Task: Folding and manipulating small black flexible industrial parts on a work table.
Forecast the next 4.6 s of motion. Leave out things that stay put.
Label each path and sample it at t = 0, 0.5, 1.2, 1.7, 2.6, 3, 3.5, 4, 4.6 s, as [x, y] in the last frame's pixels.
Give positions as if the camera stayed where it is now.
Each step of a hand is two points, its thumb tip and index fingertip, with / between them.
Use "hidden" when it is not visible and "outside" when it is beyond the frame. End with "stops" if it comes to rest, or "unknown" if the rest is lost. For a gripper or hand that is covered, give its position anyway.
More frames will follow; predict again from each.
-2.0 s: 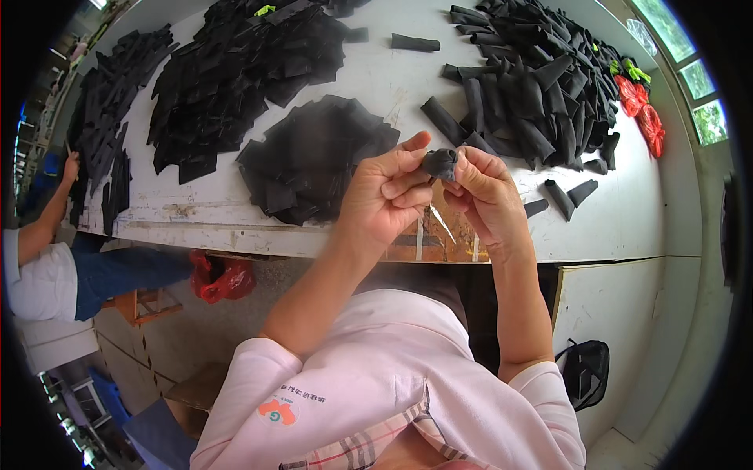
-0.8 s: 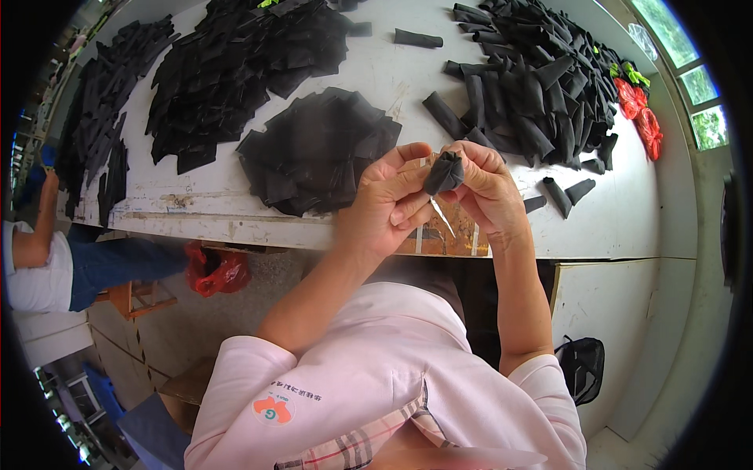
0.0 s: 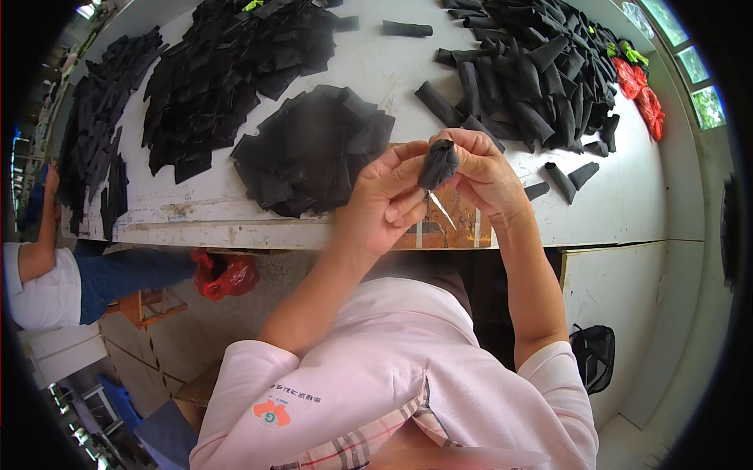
small black fabric sleeve: [439, 163] [432, 147] [436, 149] [422, 162] [455, 143] [449, 162] [413, 143] [412, 143] hidden
left hand: [412, 156]/[427, 142] [421, 157]/[408, 152] [428, 155]/[419, 150] [412, 170]/[399, 172] [463, 157]/[453, 134] [458, 168]/[456, 162] [367, 118]/[389, 111] [377, 128]/[385, 127] [343, 140]/[340, 137]
right hand: [451, 136]/[442, 165] [429, 170]/[458, 158] [435, 167]/[444, 164] [418, 185]/[434, 178] [426, 179]/[440, 174] [426, 175]/[430, 177] [422, 178]/[427, 178] [415, 176]/[432, 182] [416, 210]/[412, 222]

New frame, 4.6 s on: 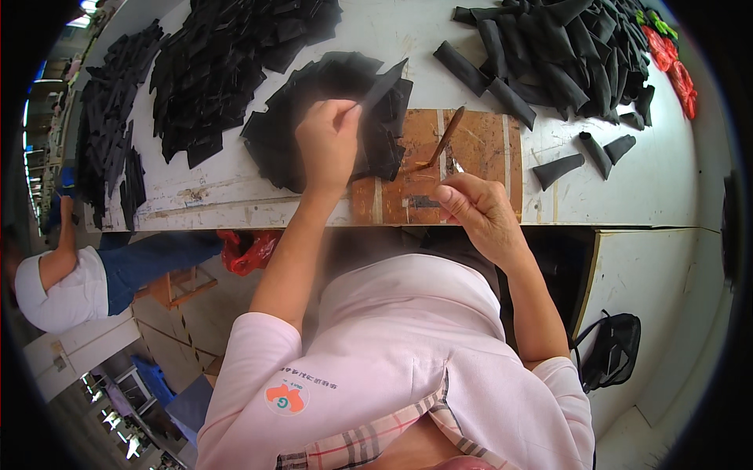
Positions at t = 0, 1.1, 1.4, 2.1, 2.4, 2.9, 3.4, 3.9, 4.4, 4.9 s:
small black fabric sleeve: [381, 87] [395, 227] [390, 236] [395, 235] [399, 239] [392, 203] [394, 188] [399, 188] [431, 210] [447, 117]
left hand: [357, 110]/[354, 107] [368, 210]/[375, 195] [366, 208]/[372, 202] [354, 203]/[374, 196] [374, 227]/[384, 215] [370, 220]/[373, 214] [387, 195]/[378, 178] [385, 199]/[384, 182] [416, 199]/[418, 185] [415, 99]/[438, 93]
right hand: [438, 187]/[435, 199] [392, 225]/[382, 187] [388, 272]/[380, 203] [411, 229]/[425, 230] [410, 235]/[421, 229] [410, 200]/[423, 181] [412, 192]/[409, 182] [409, 196]/[413, 209] [441, 192]/[445, 200] [471, 97]/[462, 130]

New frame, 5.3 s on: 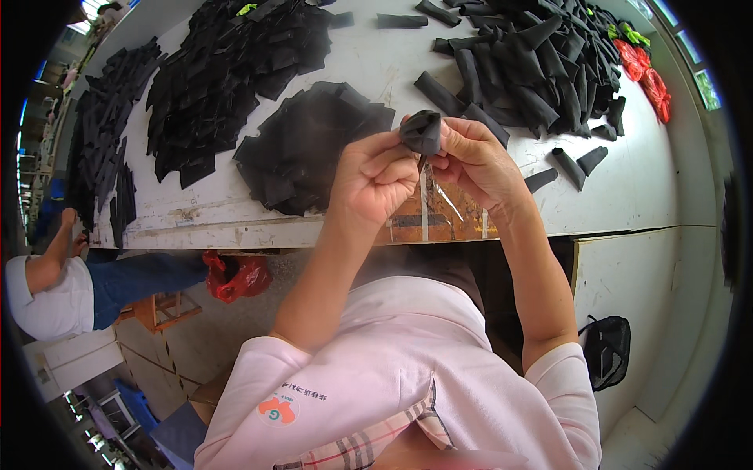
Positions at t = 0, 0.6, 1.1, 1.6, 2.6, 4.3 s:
small black fabric sleeve: [421, 133] [411, 134] [436, 142] [411, 126] [443, 148] hidden
left hand: [394, 125]/[388, 125] [382, 130]/[400, 118] [426, 146]/[428, 131] [437, 154]/[435, 129] [455, 140]/[447, 134] [360, 111]/[351, 108]
right hand: [436, 116]/[430, 146] [434, 116]/[433, 146] [454, 134]/[444, 138] [429, 159]/[425, 140] [419, 178]/[422, 185] [467, 176]/[447, 202]

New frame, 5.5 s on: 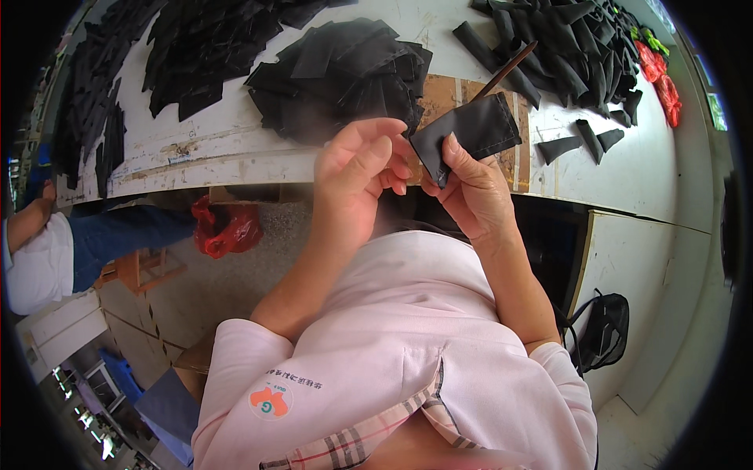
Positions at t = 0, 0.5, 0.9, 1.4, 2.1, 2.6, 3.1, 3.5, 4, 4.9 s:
small black fabric sleeve: [467, 134] [478, 130] [446, 135] [435, 112] [472, 170] [511, 79] [486, 77] [476, 83] [484, 90] [509, 87]
left hand: [387, 141]/[402, 128] [428, 156]/[434, 145] [414, 161]/[416, 148] [438, 138]/[434, 125] [480, 167]/[489, 136] [497, 62]/[502, 44] [458, 62]/[479, 53] [460, 73]/[469, 61] [484, 84]/[475, 60] [531, 96]/[527, 85]
right hand: [451, 137]/[436, 140] [463, 135]/[443, 143] [458, 172]/[471, 171] [455, 146]/[457, 137] [490, 133]/[481, 146] [527, 54]/[525, 78] [501, 64]/[497, 90] [488, 71]/[481, 95] [491, 76]/[479, 102] [474, 109]/[475, 118]

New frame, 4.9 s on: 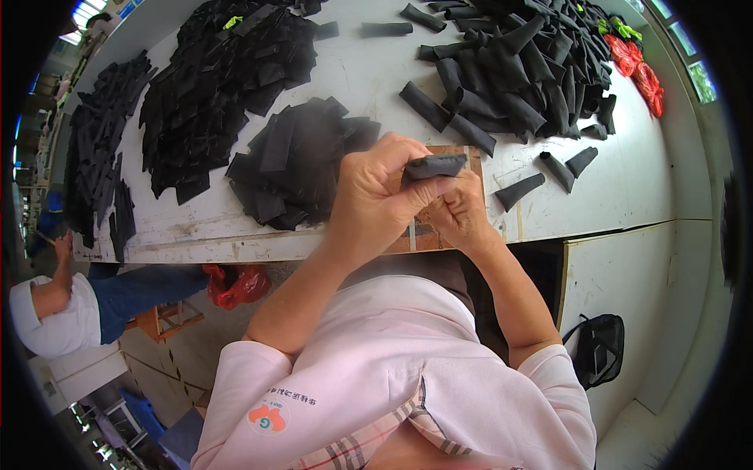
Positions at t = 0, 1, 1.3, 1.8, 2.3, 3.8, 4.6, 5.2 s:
small black fabric sleeve: [433, 167] [517, 48] hidden hidden hidden hidden hidden hidden
small black fabric sleeve: hidden hidden [235, 161] [385, 223] [384, 223] [364, 210] [390, 209] [408, 180]
left hand: [445, 182]/[439, 172] [298, 144]/[276, 130] [266, 149]/[267, 149] [359, 219]/[359, 211] [375, 224]/[375, 231] [346, 220]/[341, 205] [386, 224]/[386, 211] [370, 170]/[413, 123]
right hand: [407, 191]/[412, 196] [480, 80]/[448, 110] [426, 194]/[421, 202] [375, 221]/[381, 215] [391, 226]/[396, 218] [374, 220]/[380, 232] [396, 216]/[405, 219] [428, 133]/[428, 170]

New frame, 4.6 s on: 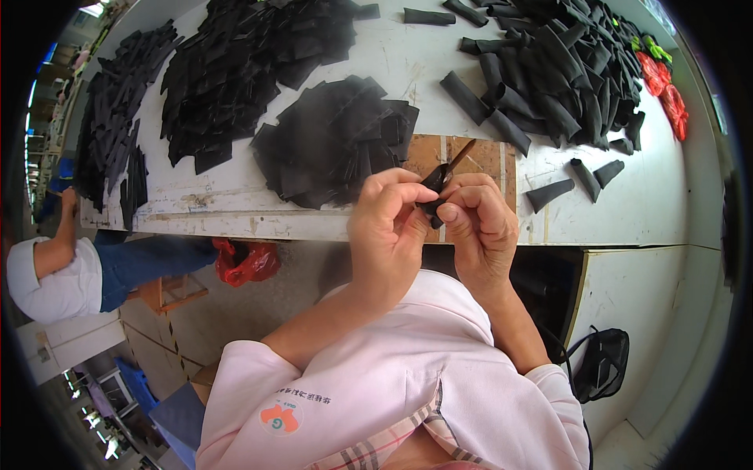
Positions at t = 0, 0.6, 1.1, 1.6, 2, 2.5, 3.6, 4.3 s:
small black fabric sleeve: [434, 194] [469, 162] [438, 139] [449, 168] [428, 138] [471, 164] [593, 61] hidden
left hand: [428, 209]/[430, 195] [436, 145]/[481, 105] [414, 126]/[428, 116] [439, 170]/[433, 148] [427, 148]/[433, 137] [481, 175]/[476, 166] [358, 115]/[348, 102] [327, 106]/[320, 104]
right hand: [441, 201]/[450, 205] [493, 118]/[485, 155] [455, 127]/[452, 156] [451, 152]/[449, 175] [436, 186]/[462, 165] [445, 192]/[457, 192] [538, 88]/[502, 108] [436, 193]/[425, 221]

